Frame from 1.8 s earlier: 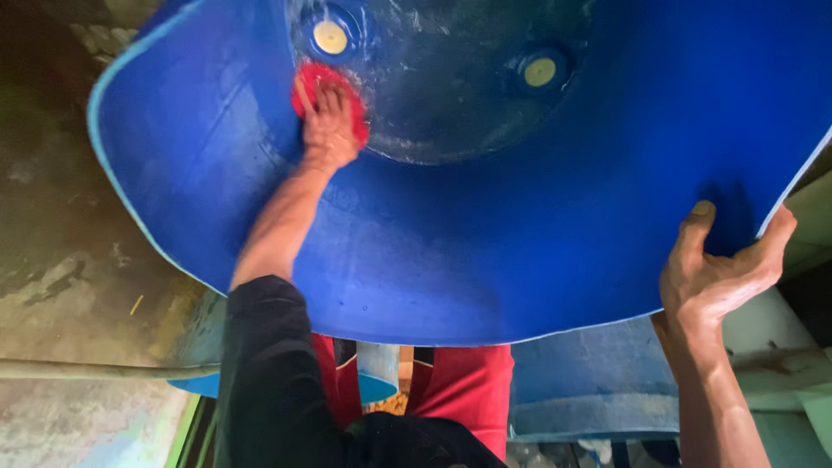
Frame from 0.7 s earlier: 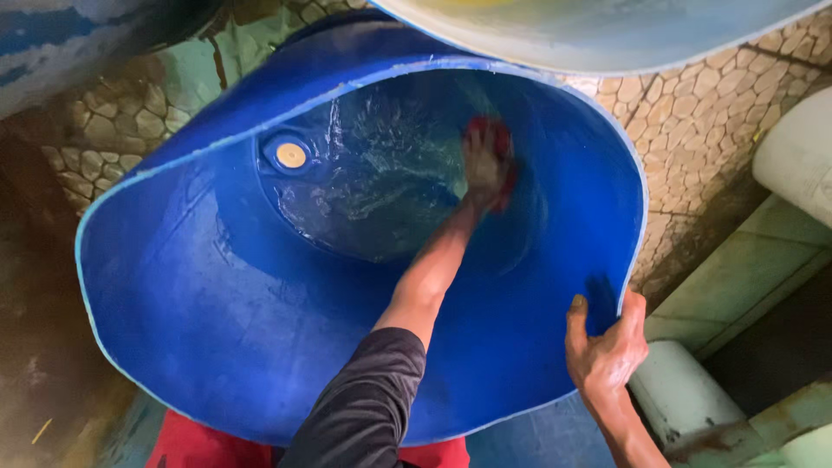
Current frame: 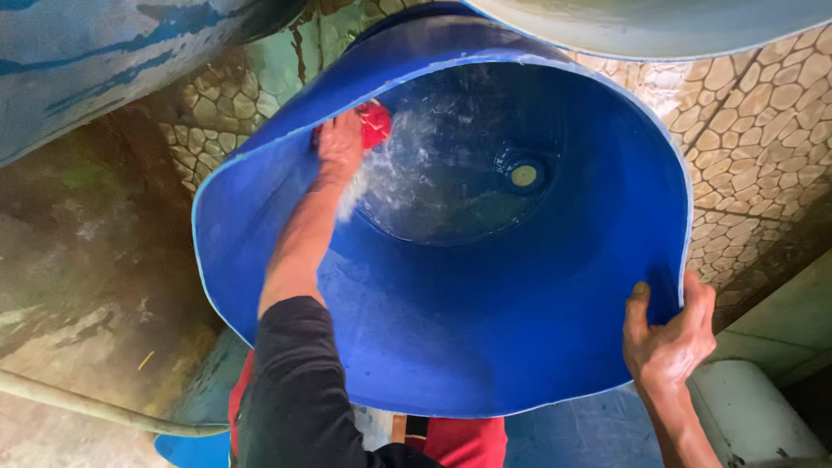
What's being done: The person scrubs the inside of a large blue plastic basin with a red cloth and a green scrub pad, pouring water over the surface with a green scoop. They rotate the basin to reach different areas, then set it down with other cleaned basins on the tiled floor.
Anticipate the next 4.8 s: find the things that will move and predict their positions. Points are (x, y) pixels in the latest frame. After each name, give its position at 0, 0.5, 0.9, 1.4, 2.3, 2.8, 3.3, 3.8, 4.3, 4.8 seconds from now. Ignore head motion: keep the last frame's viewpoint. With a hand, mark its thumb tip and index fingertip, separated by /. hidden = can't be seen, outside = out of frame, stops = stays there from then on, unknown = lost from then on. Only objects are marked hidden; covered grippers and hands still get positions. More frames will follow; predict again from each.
large blue plastic basin: (445, 221) (461, 221) (445, 206) (421, 210) (449, 224) (443, 222) (396, 220) (387, 227) stops
red cloth: (361, 126) (386, 129) (492, 100) (449, 107) (387, 224) (417, 240) (329, 293) (349, 272) (377, 308) (669, 385)
steel wool scrub pad: hidden hidden hidden hidden hidden hidden (653, 245) (653, 245) (647, 223) (568, 357)
left hand: (367, 113)/(364, 87) (382, 124)/(357, 100) (551, 115)/(552, 85) (474, 128)/(483, 88) (405, 231)/(398, 207) (435, 237)/(429, 225) (359, 279)/(348, 271) (360, 247)/(359, 243) (381, 289)/(370, 280) (692, 367)/(677, 348)
right hand: (644, 287)/(681, 275) (650, 284)/(679, 279) (642, 293)/(682, 284) (648, 293)/(695, 283) (647, 293)/(681, 275) (648, 292)/(680, 279) (621, 264)/(630, 244) (535, 334)/(572, 321) (590, 220)/(640, 198) (544, 339)/(559, 323)

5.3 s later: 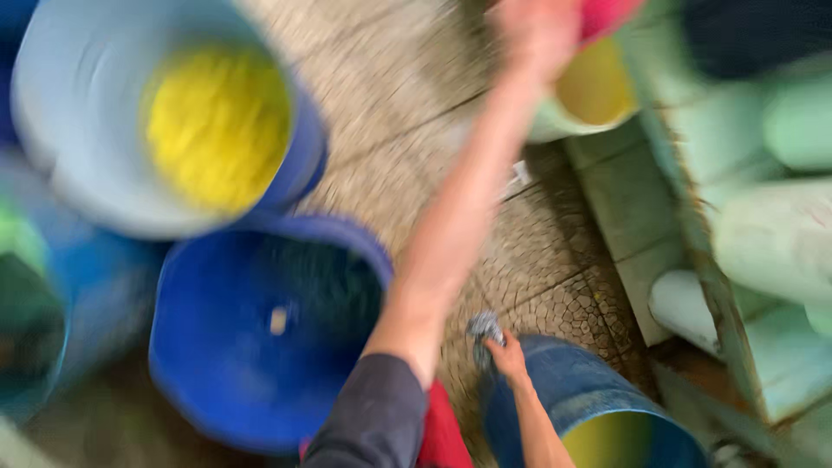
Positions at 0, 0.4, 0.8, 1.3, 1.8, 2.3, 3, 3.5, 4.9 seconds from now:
large blue plastic basin: (270, 331) (270, 331) (321, 285) (324, 302) (329, 288) (323, 288) (319, 301) (329, 288) (344, 293)
steel wool scrub pad: (485, 333) (451, 329) (265, 333) (316, 333) (281, 302) (271, 307) (285, 299) (292, 311) (330, 255)
left hand: outside (327, 300)/(330, 290) (214, 377)/(190, 377) (217, 387)/(200, 387) (225, 385)/(201, 387) (222, 381)/(198, 382) (226, 381)/(199, 383) (230, 383)/(204, 387) (232, 394)/(201, 403)
right hand: (483, 337)/(490, 330) (466, 330)/(469, 321) (303, 330)/(291, 303) (332, 334)/(333, 311) (299, 304)/(290, 291) (299, 306)/(284, 298) (303, 299)/(296, 290) (317, 316)/(308, 307) (353, 250)/(343, 242)

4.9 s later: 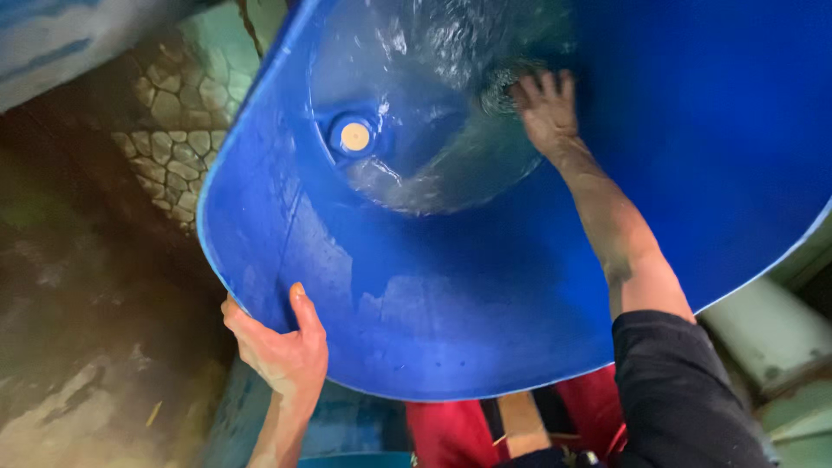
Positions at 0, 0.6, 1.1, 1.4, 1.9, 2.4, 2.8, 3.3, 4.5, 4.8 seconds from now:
large blue plastic basin: (501, 169) (481, 190) (504, 184) (491, 205) (476, 201) (493, 215) (513, 219) (496, 174) (531, 176) (517, 204)
steel wool scrub pad: (514, 88) (546, 140) (526, 165) (305, 160) (439, 212) (610, 155) (419, 315) (320, 267) (500, 188) (363, 184)
left hand: (300, 286)/(236, 287) (305, 281)/(240, 277) (311, 281)/(260, 276) (308, 279)/(256, 269) (317, 279)/(258, 273) (309, 277)/(256, 265) (301, 270)/(263, 256) (299, 300)/(290, 283) (235, 185)/(221, 149) (238, 183)/(224, 146)
right hand: (523, 90)/(513, 62) (509, 148)/(513, 122) (479, 189)/(506, 134) (311, 193)/(328, 182) (422, 195)/(425, 183) (545, 178)/(553, 156) (429, 304)/(433, 276) (370, 310)/(375, 288) (445, 198)/(442, 175) (373, 180)/(368, 167)

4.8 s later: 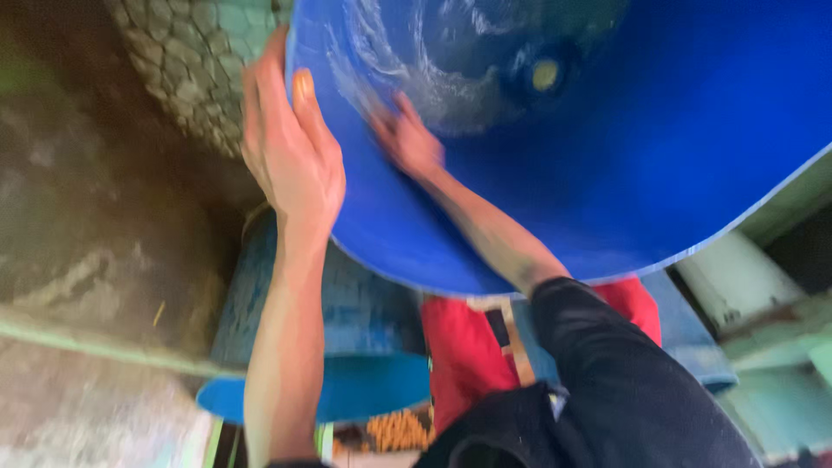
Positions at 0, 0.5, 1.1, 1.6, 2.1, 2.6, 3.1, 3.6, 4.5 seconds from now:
large blue plastic basin: (539, 117) (511, 74) (506, 76) (542, 99) (535, 91) (587, 98) (572, 93) (549, 87) (533, 80)
steel wool scrub pad: (377, 107) outside outside (337, 80) (321, 86) (359, 183) (442, 200) (460, 146) (811, 111)
left hand: (300, 74)/(287, 37) (303, 84)/(288, 52) (297, 82)/(283, 47) (293, 81)/(280, 43) (297, 79)/(281, 39) (298, 69)/(279, 35) (271, 81)/(252, 45) (256, 89)/(239, 64) (333, 233)/(310, 223)
right hand: (388, 103)/(382, 90) outside (340, 22)/(345, 1) (349, 111)/(351, 88) (342, 143)/(343, 125) (394, 221)/(398, 202) (440, 199)/(445, 187) (431, 117)/(437, 100) (664, 150)/(676, 135)

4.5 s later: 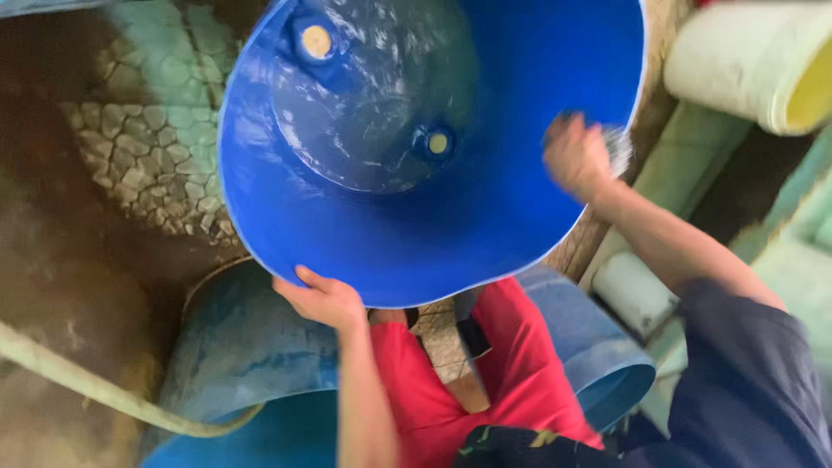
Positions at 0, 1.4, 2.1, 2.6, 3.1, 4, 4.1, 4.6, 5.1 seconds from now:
large blue plastic basin: (429, 137) (429, 150) (410, 140) (417, 142) (426, 134) (424, 135) (417, 135) (429, 129) (425, 133)
steel wool scrub pad: (598, 143) (474, 171) (423, 190) (492, 119) (491, 54) (494, 61) (496, 90) (494, 92) (486, 131)
left hand: (298, 258)/(278, 253) (271, 207)/(234, 200) (277, 205)/(232, 199) (277, 202)/(235, 199) (278, 206)/(231, 200) (285, 202)/(238, 194) (283, 202)/(240, 195) (288, 201)/(248, 195) (288, 201)/(248, 198)
right hand: (528, 178)/(534, 168) (433, 173)/(436, 156) (395, 175)/(396, 161) (462, 140)/(460, 123) (471, 91)/(458, 75) (476, 86)/(469, 71) (474, 108)/(467, 89) (472, 117)/(470, 109) (465, 139)/(466, 137)

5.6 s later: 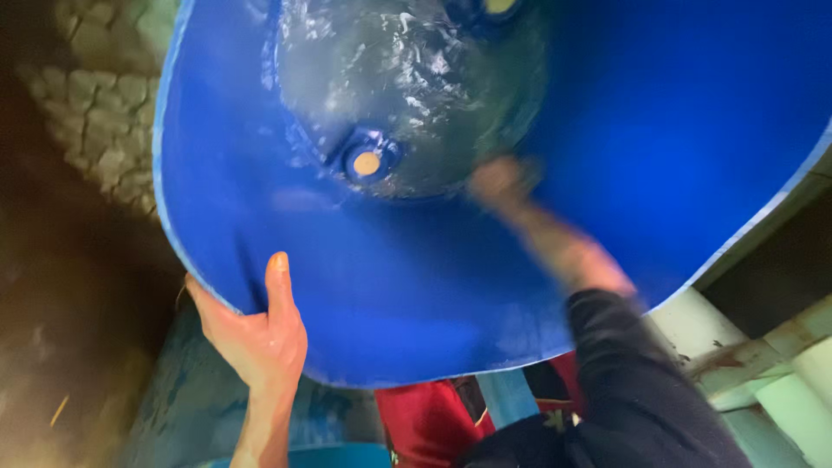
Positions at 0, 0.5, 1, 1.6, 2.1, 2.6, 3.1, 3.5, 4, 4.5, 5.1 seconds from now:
large blue plastic basin: (468, 162) (434, 183) (472, 194) (483, 216) (469, 224) (472, 229) (487, 189) (494, 179) (471, 172) (496, 158) (505, 205)
steel wool scrub pad: (512, 175) (539, 126) (562, 156) (586, 188) (582, 287) (509, 301) (359, 292) (401, 229) (533, 139) (666, 71) (722, 92)
left hand: (280, 258)/(223, 249) (282, 258)/(214, 247) (276, 247)/(223, 231) (242, 264)/(236, 231) (240, 260)/(224, 231) (260, 254)/(242, 230) (315, 345)/(299, 317) (247, 305)/(225, 270) (235, 300)/(208, 269) (285, 319)/(261, 292) (244, 222)/(199, 165)
right hand: (483, 167)/(481, 155) (499, 120)/(498, 96) (496, 182)/(505, 168) (514, 214)/(521, 197) (531, 286)/(545, 275) (501, 314)/(508, 296) (404, 310)/(407, 289) (393, 221)/(396, 202) (493, 136)/(506, 110) (606, 128)/(615, 105) (628, 169)/(642, 146)

